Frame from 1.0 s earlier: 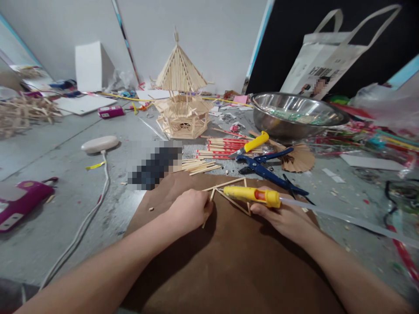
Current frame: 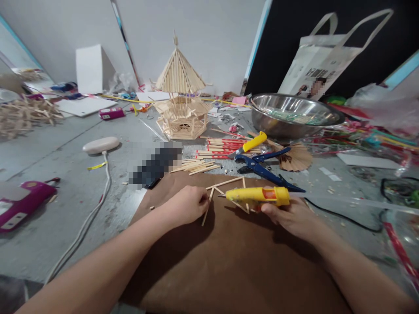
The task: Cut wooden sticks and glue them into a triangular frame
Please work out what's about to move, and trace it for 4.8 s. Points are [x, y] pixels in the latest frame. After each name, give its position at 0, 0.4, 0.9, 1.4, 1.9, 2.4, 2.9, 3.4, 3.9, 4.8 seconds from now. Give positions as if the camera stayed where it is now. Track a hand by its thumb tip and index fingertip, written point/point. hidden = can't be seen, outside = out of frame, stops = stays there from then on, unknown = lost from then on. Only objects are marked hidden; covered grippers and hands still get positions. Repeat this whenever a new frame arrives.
yellow hot glue gun: [259, 195] [308, 168] [316, 169] [318, 168] [316, 167] [314, 167] [302, 176] [297, 199] [291, 207] [291, 208]
wooden stick: hidden hidden hidden [184, 155] [238, 227] [248, 235] [237, 231] [232, 224] [233, 222] [234, 220]
left hand: [207, 202]/[204, 209] [207, 186]/[204, 195] [190, 174]/[189, 171] [188, 171]/[187, 174] [221, 238]/[217, 236] [243, 243]/[231, 237] [219, 235]/[224, 239] [222, 231]/[221, 234] [224, 228]/[220, 233] [220, 227]/[223, 229]
right hand: [260, 204]/[256, 205] [317, 162]/[298, 172] [317, 159]/[312, 166] [318, 159]/[312, 165] [318, 159]/[310, 166] [318, 161]/[303, 165] [300, 177]/[288, 182] [302, 207]/[299, 219] [291, 216]/[284, 214] [289, 220]/[279, 213]

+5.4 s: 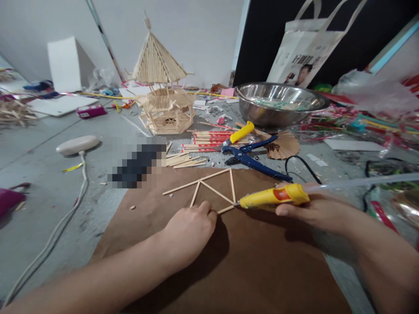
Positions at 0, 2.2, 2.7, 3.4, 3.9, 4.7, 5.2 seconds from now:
yellow hot glue gun: [276, 196] [276, 195] [278, 193] [279, 190] [278, 189] [258, 205] [246, 212]
wooden stick: [219, 212] [221, 211] [221, 212] [208, 220] stops
left hand: [206, 221]/[212, 220] [209, 219]/[213, 217] [211, 219]/[212, 219] [188, 203]/[193, 203] [190, 206]/[201, 209] [193, 208]/[204, 209] [193, 209]/[206, 209]
right hand: [274, 210]/[264, 202] [275, 204]/[268, 201] [276, 203]/[271, 202] [279, 199]/[282, 204] [277, 195]/[283, 207] [258, 218]/[254, 210] [246, 229]/[252, 225]

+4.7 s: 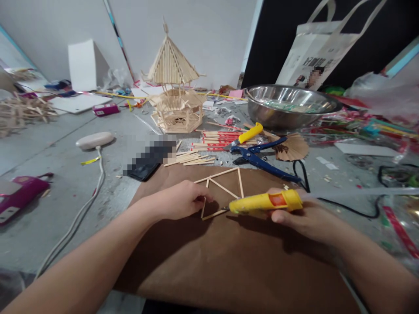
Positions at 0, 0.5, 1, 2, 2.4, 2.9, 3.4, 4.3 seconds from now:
yellow hot glue gun: [267, 202] [256, 209] [251, 208] [243, 204] stops
wooden stick: [221, 212] [221, 212] [207, 217] [201, 217] stops
left hand: [204, 203]/[213, 205] [204, 204]/[215, 205] [198, 222]/[216, 211] [200, 227]/[217, 207] [200, 226]/[217, 208] [201, 224]/[218, 209] [202, 223]/[218, 208] [202, 220]/[218, 209]
right hand: [268, 214]/[262, 208] [255, 224]/[261, 221] [251, 222]/[255, 220] [243, 217]/[240, 214] [240, 218]/[238, 214] stops

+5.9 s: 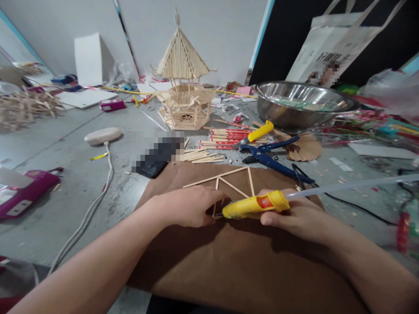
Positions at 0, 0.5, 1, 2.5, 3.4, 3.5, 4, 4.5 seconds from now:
yellow hot glue gun: [257, 205] [286, 189] [319, 159] [342, 155] [329, 165] [330, 165] [337, 170] [337, 170]
wooden stick: [219, 217] [234, 211] stops
left hand: [217, 221]/[229, 206] [214, 223]/[232, 196] [216, 219]/[229, 199] [206, 174]/[202, 179] [203, 178]/[204, 180] [202, 179]/[203, 180] [199, 180]/[199, 182] [199, 181]/[199, 183]
right hand: [257, 217]/[254, 216] [290, 197]/[272, 199] [339, 153]/[304, 161] [351, 146]/[334, 158] [344, 153]/[347, 162] [331, 155]/[334, 159] [263, 202]/[260, 190] [269, 195]/[268, 198]

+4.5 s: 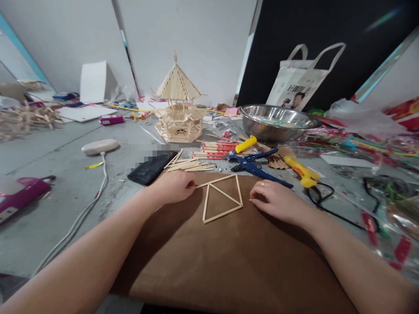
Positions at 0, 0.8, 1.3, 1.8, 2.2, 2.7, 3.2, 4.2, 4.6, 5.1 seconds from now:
left hand: [191, 186]/[191, 189] [192, 188]/[190, 192] [193, 191]/[190, 193] [191, 189]/[191, 192] [191, 187]/[189, 190] [191, 185]/[191, 183] [192, 187]/[192, 188] [200, 185]/[197, 182] [203, 186]/[198, 181] [204, 180]/[197, 180]
right hand: [254, 198]/[253, 201] [252, 193]/[239, 191] [245, 192]/[239, 190] [243, 193]/[237, 190] [242, 196]/[236, 191] [241, 196]/[234, 188] [239, 199]/[233, 194] [237, 188]/[243, 194] [238, 187]/[242, 193] [234, 184]/[241, 193]

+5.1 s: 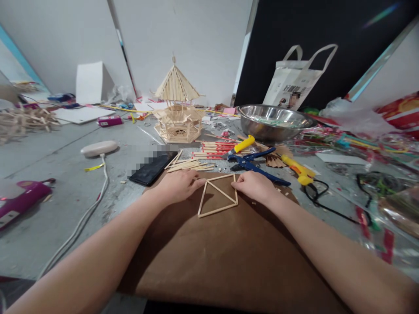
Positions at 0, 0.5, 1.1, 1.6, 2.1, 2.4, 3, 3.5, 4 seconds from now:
triangular wooden stick frame: [219, 191] [222, 194] [224, 202] [227, 208] [221, 208] [218, 203] [218, 203] [216, 204] [219, 206]
wooden stick: [219, 210] [221, 215] [225, 225] [231, 234] [241, 219] [239, 207] [239, 211] [236, 206] [238, 206]
left hand: [205, 180]/[198, 180] [204, 180]/[198, 181] [204, 180]/[197, 182] [204, 179]/[198, 182] [203, 179]/[196, 183] [200, 184]/[196, 185] [194, 187]/[208, 187] [195, 193]/[202, 192] [194, 192]/[202, 192]
right hand: [234, 183]/[241, 192] [238, 186]/[244, 195] [240, 191]/[249, 201] [242, 195]/[248, 203] [227, 182]/[229, 184] [217, 177]/[217, 178] [232, 202]/[232, 203] [242, 193]/[239, 194] [239, 195]/[236, 197]

